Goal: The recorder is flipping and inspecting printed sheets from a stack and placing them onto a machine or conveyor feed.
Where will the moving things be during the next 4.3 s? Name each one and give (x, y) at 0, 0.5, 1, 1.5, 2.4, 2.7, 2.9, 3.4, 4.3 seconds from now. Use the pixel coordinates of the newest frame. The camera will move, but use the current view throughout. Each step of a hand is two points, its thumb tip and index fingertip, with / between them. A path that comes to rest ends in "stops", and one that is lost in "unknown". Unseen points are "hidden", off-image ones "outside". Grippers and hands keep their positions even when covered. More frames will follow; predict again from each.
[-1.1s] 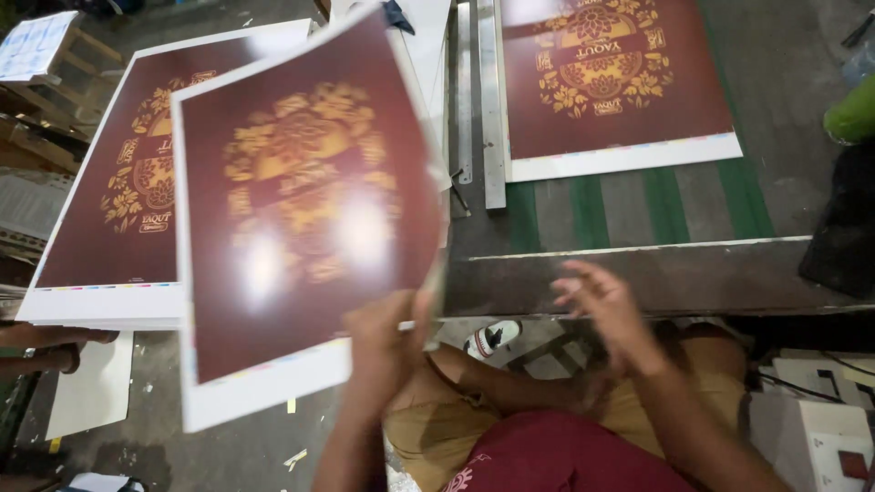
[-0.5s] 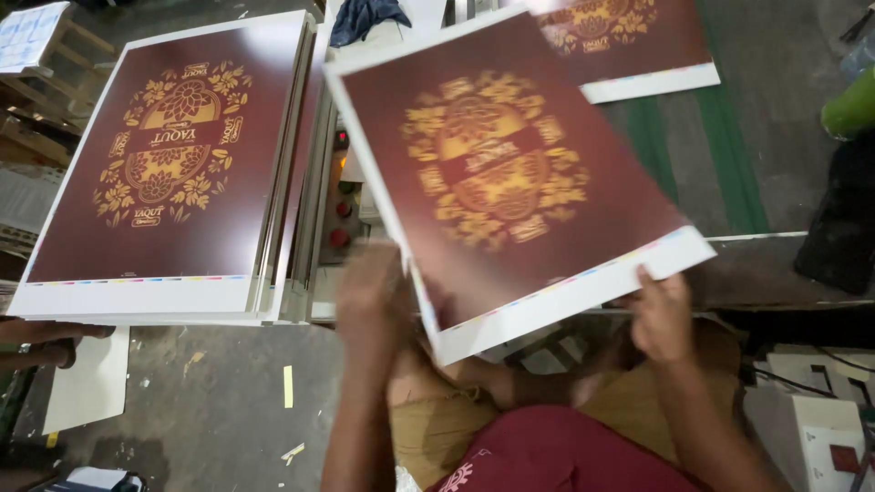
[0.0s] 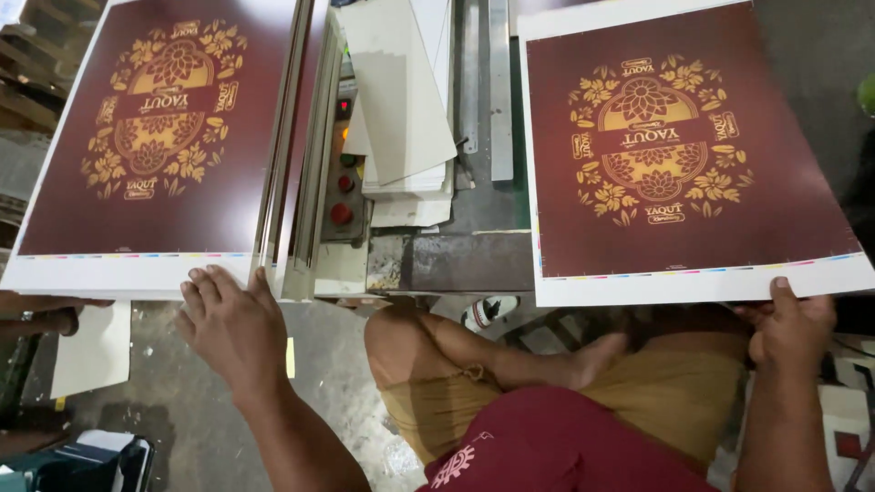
maroon and gold printed sheet: (656, 144) (633, 106) (630, 39) (630, 39) hidden hidden hidden hidden hidden
maroon and gold printed sheet: (161, 112) (154, 120) (149, 123) (371, 163) (653, 143) (622, 123) (619, 97) (605, 22) (605, 22)
maroon and gold printed sheet: hidden hidden hidden (145, 122) (145, 122) (158, 106) (153, 102) (178, 122) (284, 107)
left hand: (258, 272)/(210, 269) (228, 271)/(218, 298) (178, 255)/(173, 284) (514, 257)/(507, 259) (274, 270)/(208, 267) (296, 251)/(220, 222) (292, 241)/(242, 216) (291, 255)/(288, 270) (441, 269)/(433, 242)
right hand: (773, 279)/(782, 265) (727, 210)/(734, 199) (690, 258)/(692, 240) (502, 320)/(497, 286) (751, 278)/(759, 262) (702, 248)/(710, 236) (685, 209)/(689, 200) (650, 203)/(657, 189) (470, 298)/(482, 229)

